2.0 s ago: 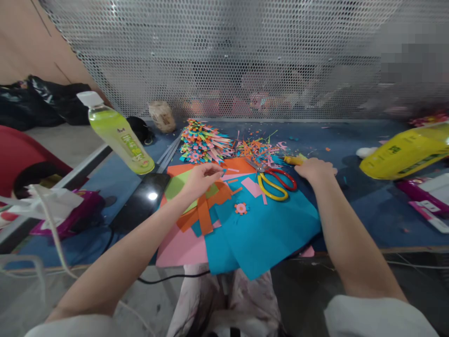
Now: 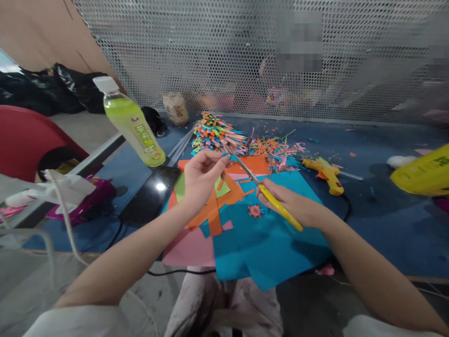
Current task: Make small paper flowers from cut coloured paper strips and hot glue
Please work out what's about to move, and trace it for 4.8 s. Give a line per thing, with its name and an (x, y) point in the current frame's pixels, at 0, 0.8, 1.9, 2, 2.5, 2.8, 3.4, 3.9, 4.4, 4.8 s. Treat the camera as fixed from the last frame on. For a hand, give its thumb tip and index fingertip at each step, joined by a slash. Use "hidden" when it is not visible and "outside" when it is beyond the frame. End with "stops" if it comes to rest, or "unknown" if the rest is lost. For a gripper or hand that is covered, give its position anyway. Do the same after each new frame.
small blue paper piece: (229, 156) (228, 157) (228, 156) (227, 155) (227, 156) (228, 156) (227, 156) (226, 155) (226, 153) (220, 148)
left hand: (229, 157)/(222, 160) (229, 157)/(222, 160) (232, 156)/(225, 159) (230, 155)/(222, 160) (231, 156)/(222, 162) (231, 157)/(223, 163) (231, 157)/(223, 163) (231, 156)/(223, 162) (225, 153)/(223, 159) (220, 147)/(218, 152)
right hand: (255, 195)/(263, 199) (255, 200)/(259, 201) (253, 197)/(261, 200) (254, 202)/(264, 202) (254, 204)/(263, 204) (254, 204)/(262, 205) (255, 204)/(266, 204) (254, 204)/(267, 205) (255, 201)/(266, 204) (263, 199)/(272, 205)

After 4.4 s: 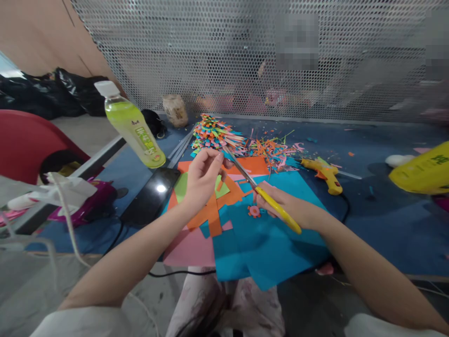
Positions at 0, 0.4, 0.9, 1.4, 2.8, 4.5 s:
scissors with red and yellow handles: (258, 189) (265, 189) (267, 192) (267, 192) (267, 192) hidden

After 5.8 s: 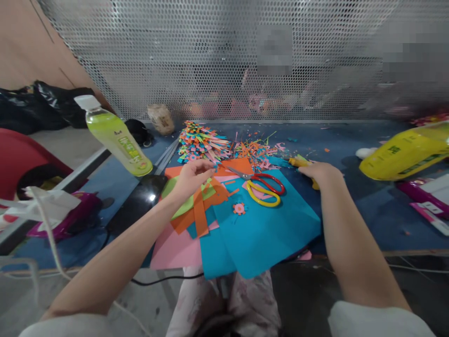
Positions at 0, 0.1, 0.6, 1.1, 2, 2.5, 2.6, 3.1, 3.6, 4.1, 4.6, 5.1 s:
yellow hot glue gun: (302, 163) (304, 163) (274, 133) (258, 144) (255, 145) (257, 144) (257, 144) (271, 137) (293, 160) (297, 163) stops
pink paper flower: (239, 209) (239, 209) (239, 209) (239, 209) (239, 209) (239, 209) (239, 209) (239, 209) (239, 209) (238, 208) (245, 184) (247, 181)
small blue paper piece: (216, 168) (216, 166) (217, 166) (220, 168) (220, 168) (219, 167) (219, 167) (220, 167) (222, 169) (223, 170) (225, 174) (232, 181)
left hand: (217, 172)/(215, 168) (217, 172)/(215, 168) (218, 169)/(216, 170) (221, 174)/(218, 172) (221, 173)/(218, 171) (220, 171)/(216, 170) (220, 171)/(216, 170) (221, 172)/(218, 170) (224, 173)/(221, 172) (223, 173)/(221, 173) (226, 178)/(224, 176) (231, 185)/(230, 186)
right hand: (298, 169)/(307, 165) (301, 168)/(312, 168) (273, 150)/(284, 134) (261, 160)/(268, 146) (260, 162)/(267, 149) (264, 159)/(269, 148) (263, 159)/(269, 148) (272, 154)/(283, 143) (285, 157)/(294, 158) (237, 212)/(245, 203) (241, 189)/(245, 185) (245, 185)/(249, 187)

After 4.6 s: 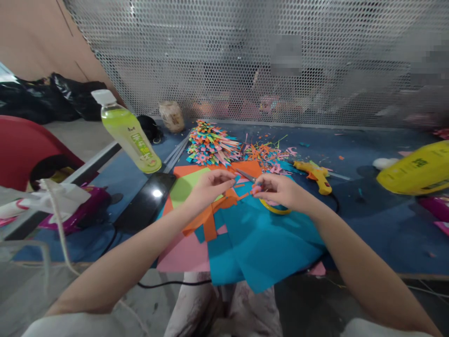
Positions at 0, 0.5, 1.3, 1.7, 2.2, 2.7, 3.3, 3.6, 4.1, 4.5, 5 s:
small blue paper piece: (237, 178) (243, 185) (243, 186) (246, 189) (248, 191) (251, 191) hidden hidden hidden hidden hidden
left hand: (238, 182)/(236, 180) (242, 190)/(241, 191) (242, 191)/(241, 189) (247, 195)/(246, 194) (251, 197)/(248, 196) (252, 197)/(250, 195) (251, 197)/(249, 197) (251, 198)/(250, 196) (247, 195)/(247, 194) (245, 195)/(250, 186) (247, 197)/(252, 187)
right hand: (254, 195)/(257, 191) (258, 192)/(262, 193) (258, 187)/(256, 182) (256, 188)/(258, 183) (254, 188)/(256, 185) (256, 189)/(256, 185) (256, 191)/(257, 187) (256, 192)/(257, 188) (255, 192)/(256, 187) (253, 195)/(255, 190) (252, 197)/(254, 191)

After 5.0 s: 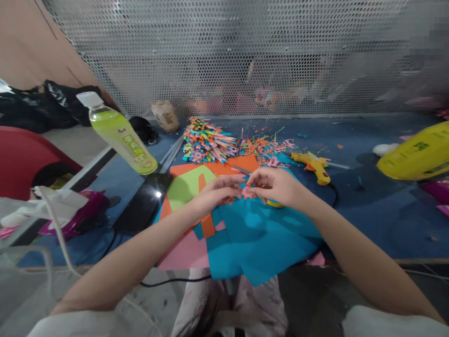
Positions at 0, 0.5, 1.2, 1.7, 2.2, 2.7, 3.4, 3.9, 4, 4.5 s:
left hand: (243, 192)/(247, 182) (242, 192)/(249, 179) (240, 190)/(249, 178) (237, 190)/(247, 176) (238, 186)/(246, 174) (236, 180)/(243, 174) (230, 171)/(226, 168) (227, 167)/(225, 173) (228, 167)/(225, 173) (237, 181)/(230, 176)
right hand: (247, 192)/(249, 186) (246, 193)/(250, 186) (246, 194)/(251, 186) (245, 193)/(253, 186) (244, 193)/(252, 187) (245, 192)/(254, 185) (246, 188)/(252, 185) (249, 190)/(247, 189) (249, 190)/(247, 189) (248, 185)/(240, 175)

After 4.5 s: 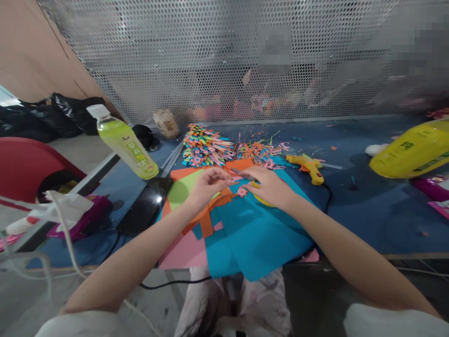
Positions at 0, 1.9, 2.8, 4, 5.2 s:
pink paper flower: (242, 192) (242, 192) (237, 181) (236, 185) (238, 180)
left hand: (233, 181)/(227, 177) (243, 197)/(242, 176) (237, 182)/(229, 168) (239, 185)/(232, 176) (239, 183)/(234, 175)

